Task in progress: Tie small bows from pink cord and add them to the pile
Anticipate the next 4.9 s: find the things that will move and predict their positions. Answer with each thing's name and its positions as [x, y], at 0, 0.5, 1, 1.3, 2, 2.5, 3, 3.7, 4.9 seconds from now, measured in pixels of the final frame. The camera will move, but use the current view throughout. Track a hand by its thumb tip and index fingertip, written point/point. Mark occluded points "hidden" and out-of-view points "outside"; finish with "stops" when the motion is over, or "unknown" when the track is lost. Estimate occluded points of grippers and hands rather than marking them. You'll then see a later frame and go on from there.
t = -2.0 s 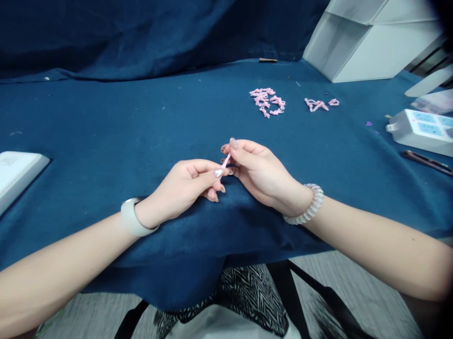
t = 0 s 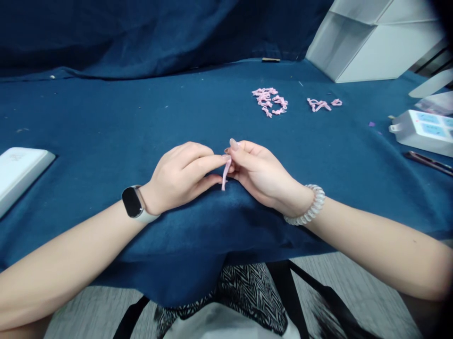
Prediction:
pink cord piece: [226, 169] [223, 171] [223, 171] [222, 166] [216, 152] [213, 153] [213, 150] [216, 155] [218, 152]
left hand: [219, 174]/[225, 162] [224, 170]/[227, 165] [231, 170]/[231, 167] [233, 165]/[224, 160] [228, 155]/[226, 151] [226, 153]/[225, 149] [223, 150]/[228, 147] [219, 159]/[229, 152] [224, 156]/[211, 155]
right hand: [228, 139]/[233, 159] [226, 138]/[231, 158] [224, 143]/[232, 159] [224, 139]/[237, 160] [228, 138]/[235, 153] [225, 143]/[234, 154] [224, 144]/[232, 157] [224, 147]/[232, 159] [219, 151]/[226, 161]

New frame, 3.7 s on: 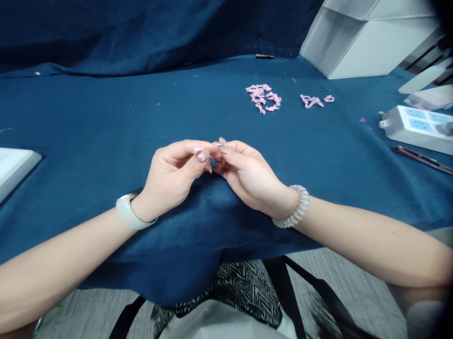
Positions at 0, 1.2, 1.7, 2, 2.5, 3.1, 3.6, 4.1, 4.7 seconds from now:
pink cord piece: [205, 153] [207, 150] [207, 151] [206, 150] [200, 155] [195, 152] [203, 148] [204, 150] [207, 159]
left hand: [208, 156]/[219, 149] [213, 153]/[202, 153] [211, 152]/[200, 145] [213, 153]/[200, 149] [207, 152]/[191, 150] [205, 143]/[178, 144] [208, 150]/[189, 130] [209, 148]/[194, 127] [213, 152]/[199, 146]
right hand: [214, 144]/[223, 157] [207, 148]/[216, 158] [206, 150]/[214, 158] [207, 149]/[214, 156] [210, 149]/[216, 156] [204, 153]/[210, 158] [216, 138]/[221, 146] [213, 139]/[220, 148] [209, 145]/[211, 155]

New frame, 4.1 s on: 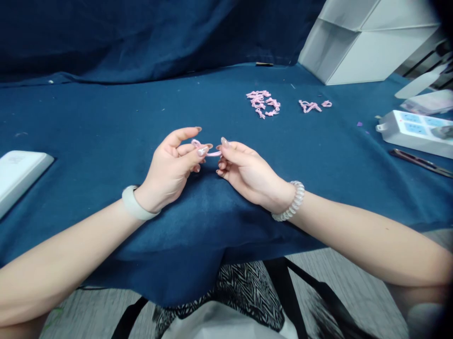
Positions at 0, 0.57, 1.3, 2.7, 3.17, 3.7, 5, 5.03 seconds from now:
pink cord piece: [207, 153] [210, 160] [209, 162] [212, 159] [212, 165] [214, 171] stops
left hand: [212, 150]/[198, 132] [216, 154]/[203, 149] [213, 152]/[213, 147] [215, 159]/[209, 162] [216, 163]/[215, 166] [219, 169]/[217, 171] [216, 169]/[207, 173] [216, 169]/[207, 173]
right hand: [216, 142]/[222, 151] [213, 147]/[214, 157] [208, 156]/[210, 160] [212, 151]/[216, 156] [209, 162]/[213, 162] [206, 175]/[211, 165] [215, 166]/[221, 176] [215, 165]/[221, 177]

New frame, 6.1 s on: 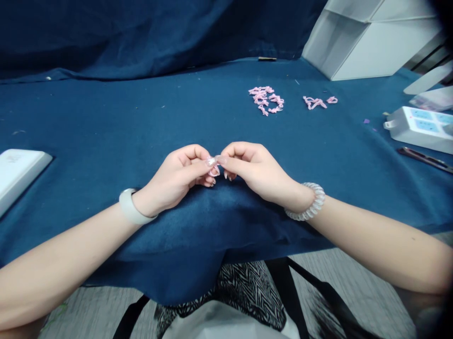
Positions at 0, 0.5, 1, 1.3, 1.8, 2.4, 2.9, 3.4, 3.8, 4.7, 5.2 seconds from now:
pink cord piece: [215, 169] [214, 166] [214, 164] [214, 164] [213, 164] [215, 174] [219, 189] stops
left hand: [221, 162]/[210, 166] [218, 159]/[210, 163] [217, 158]/[209, 161] [219, 159]/[209, 161] [220, 158]/[207, 160] [225, 169]/[208, 171] [229, 187]/[218, 186] [228, 188]/[219, 188] [229, 190]/[222, 190] stops
right hand: [209, 161]/[224, 170] [216, 161]/[219, 169] [222, 161]/[219, 170] [221, 164]/[225, 174] [220, 166]/[222, 174] [220, 169]/[219, 164] [222, 191]/[224, 180] [222, 183]/[225, 185] [223, 188]/[228, 187] [223, 182]/[228, 186] [223, 188]/[230, 182]

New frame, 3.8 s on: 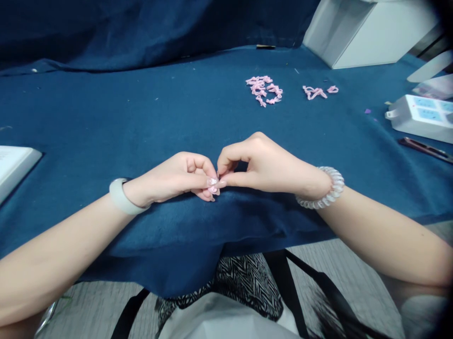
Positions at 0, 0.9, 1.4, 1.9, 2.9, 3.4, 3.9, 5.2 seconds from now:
pink cord piece: [214, 186] [215, 184] [214, 185] [215, 187] [217, 189] [218, 189] [219, 177] [206, 147]
left hand: [224, 184]/[217, 184] [225, 188]/[217, 182] [224, 186]/[215, 182] [223, 190]/[216, 183] [215, 176]/[216, 171] [201, 178]/[219, 164] [200, 162]/[217, 156] [217, 149]/[204, 154]
right hand: [218, 182]/[224, 181] [218, 176]/[223, 180] [218, 182]/[226, 176] [218, 186]/[224, 178] [219, 184]/[221, 182] [217, 188]/[221, 198] [222, 173]/[220, 184] [208, 146]/[208, 148]

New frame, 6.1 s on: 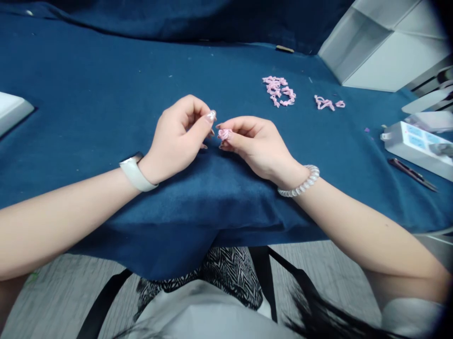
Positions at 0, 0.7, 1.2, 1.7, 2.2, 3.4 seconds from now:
left hand: [220, 119]/[213, 127] [217, 134]/[223, 135] [216, 133]/[219, 139] [217, 133]/[220, 133] [218, 133]/[219, 140] [209, 127]/[211, 128]

